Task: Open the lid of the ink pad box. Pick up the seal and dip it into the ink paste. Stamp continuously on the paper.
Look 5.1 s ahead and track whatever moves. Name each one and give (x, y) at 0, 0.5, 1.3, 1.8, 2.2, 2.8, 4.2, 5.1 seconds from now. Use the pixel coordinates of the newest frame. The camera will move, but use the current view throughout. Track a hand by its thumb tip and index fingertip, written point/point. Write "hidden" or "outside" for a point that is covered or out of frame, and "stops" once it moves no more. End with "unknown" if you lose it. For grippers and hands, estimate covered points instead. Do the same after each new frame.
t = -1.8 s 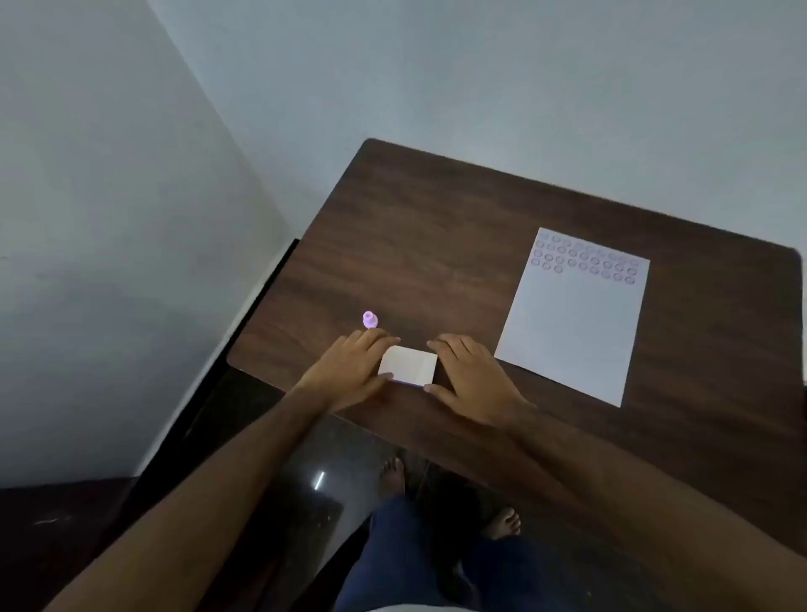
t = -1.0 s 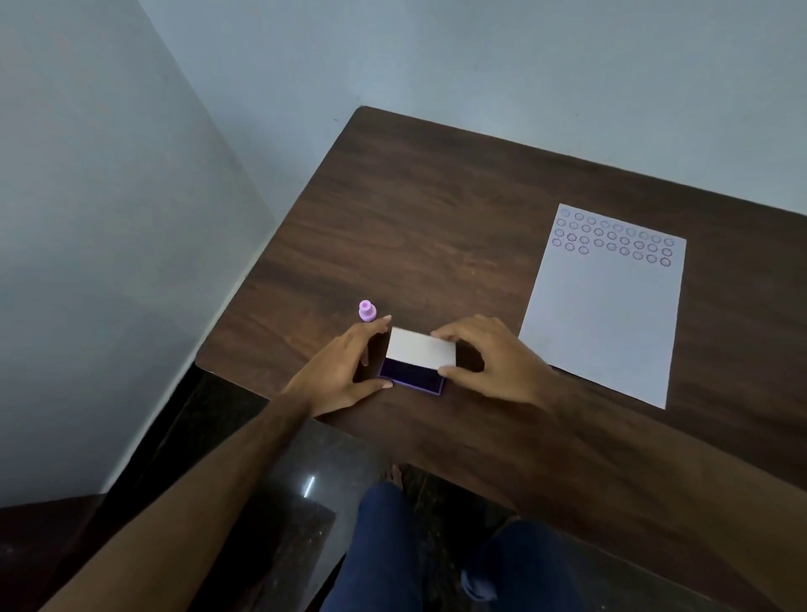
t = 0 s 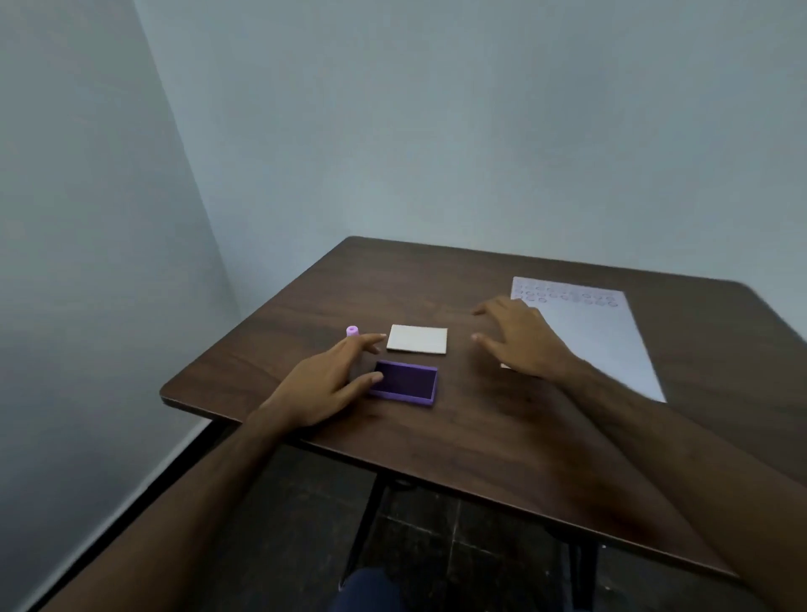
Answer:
small pink seal stamp: (352, 332) (355, 344) (355, 337) (381, 314) (403, 364) (396, 374) (396, 373) (563, 354)
white paper sheet with stamp marks: (580, 332) (580, 332) (580, 332) (580, 332) (580, 332) (580, 332) (580, 332) (557, 360)
left hand: (379, 375)/(384, 334) (359, 356)/(362, 341) (360, 351)/(345, 346) (363, 348)/(352, 336) (390, 399)/(389, 354) (387, 401)/(384, 367) (389, 402)/(385, 368) (512, 375)/(513, 345)
right hand: (474, 334)/(477, 315) (519, 377)/(526, 360) (346, 343)/(357, 336) (379, 307)/(386, 310) (402, 363)/(403, 356) (394, 373)/(388, 369) (391, 381)/(383, 375) (571, 359)/(569, 359)

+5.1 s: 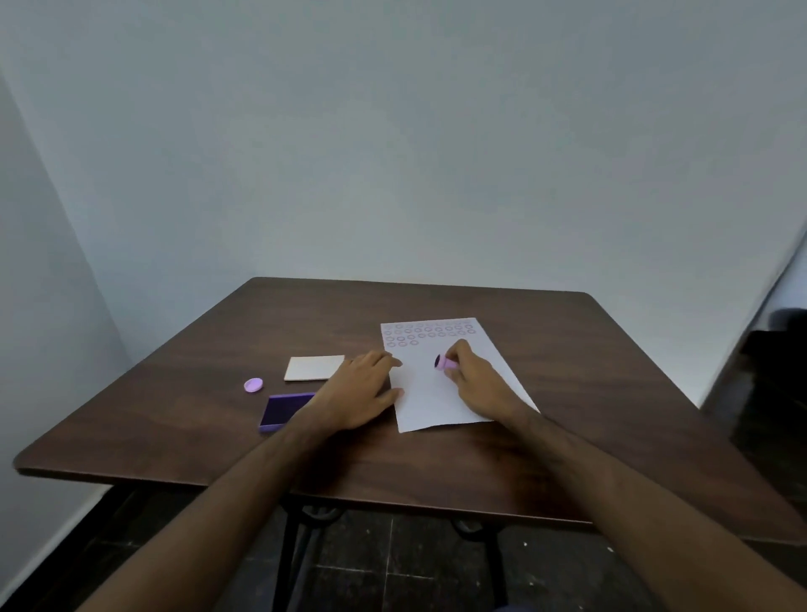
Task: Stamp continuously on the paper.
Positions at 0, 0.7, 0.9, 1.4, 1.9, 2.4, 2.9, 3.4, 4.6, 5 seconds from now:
small pink seal stamp: (445, 363) (525, 410) (503, 391) (461, 404) (463, 414) stops
white paper sheet with stamp marks: (445, 370) (522, 455) (524, 460) (506, 450) stops
left hand: (398, 387)/(400, 361) (423, 423)/(426, 403) (429, 426)/(430, 406) (434, 416)/(443, 389) stops
right hand: (449, 366)/(447, 366) (529, 420)/(530, 413) (509, 406)/(500, 395) (456, 408)/(456, 405) (458, 417)/(458, 410) (457, 415)/(458, 413) (462, 412)/(463, 411) (460, 417)/(461, 415) stops

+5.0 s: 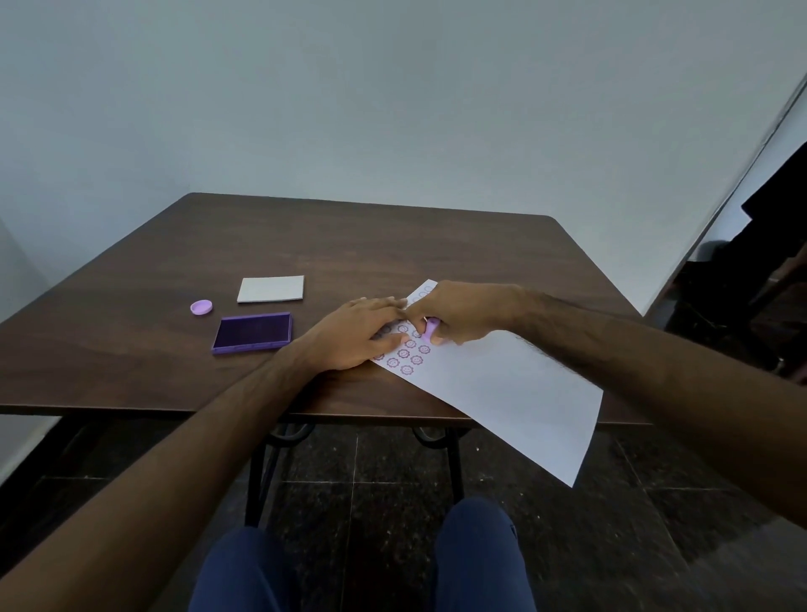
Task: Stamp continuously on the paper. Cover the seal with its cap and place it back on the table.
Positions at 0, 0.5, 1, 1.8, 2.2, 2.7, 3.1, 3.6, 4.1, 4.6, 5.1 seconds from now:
small pink seal stamp: (430, 331) (461, 289) (398, 268) (302, 273) (303, 270) (321, 274) (313, 273) (249, 253) (187, 287) stops
round pink seal cap: (200, 308) (200, 308) (200, 308) (197, 302) (268, 281) (301, 276) (297, 275) (236, 256) (185, 297) hidden hidden
left hand: (402, 335)/(409, 311) (397, 330)/(407, 304) (276, 293)/(292, 272) (204, 299)/(195, 301) (272, 293)/(267, 269) (315, 293)/(305, 266) (307, 290)/(295, 264) (255, 257)/(239, 254) (196, 280)/(182, 296) (200, 270)/(201, 259) (228, 289)/(245, 274)
right hand: (428, 336)/(426, 334) (465, 288)/(457, 292) (403, 270)/(388, 271) (307, 271)/(293, 274) (304, 272)/(295, 265) (317, 274)/(317, 268) (304, 275)/(308, 271) (259, 247)/(257, 245) (275, 272)/(270, 272) (315, 267)/(310, 266) (300, 302)/(299, 276)

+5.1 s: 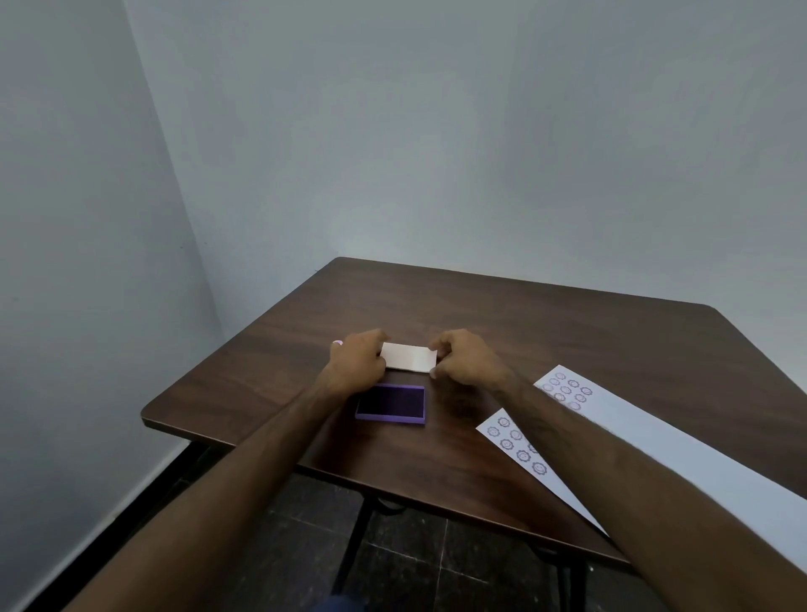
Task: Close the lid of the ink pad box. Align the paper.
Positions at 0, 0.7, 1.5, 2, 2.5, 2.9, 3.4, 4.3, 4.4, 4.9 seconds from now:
white ink pad lid: (407, 357) (396, 346) (392, 399) (390, 401) (389, 401) (389, 398) (390, 397) (379, 393) stops
white paper sheet with stamp marks: (633, 463) (633, 463) (633, 463) (633, 463) (633, 463) (633, 463) (633, 463) (643, 486) (629, 476) (552, 390)
left hand: (372, 355)/(385, 341) (375, 365)/(367, 321) (370, 422)/(373, 384) (368, 418)/(366, 377) (368, 419)/(365, 380) (369, 416)/(368, 382) (369, 411)/(374, 374) (644, 535)/(644, 487) (636, 524)/(630, 478) (535, 396)/(514, 359)
right hand: (433, 376)/(433, 348) (419, 374)/(432, 328) (416, 430)/(426, 388) (413, 429)/(420, 388) (413, 424)/(420, 381) (411, 420)/(415, 385) (412, 418)/(415, 385) (659, 474)/(635, 432) (655, 473)/(636, 428) (562, 398)/(578, 373)

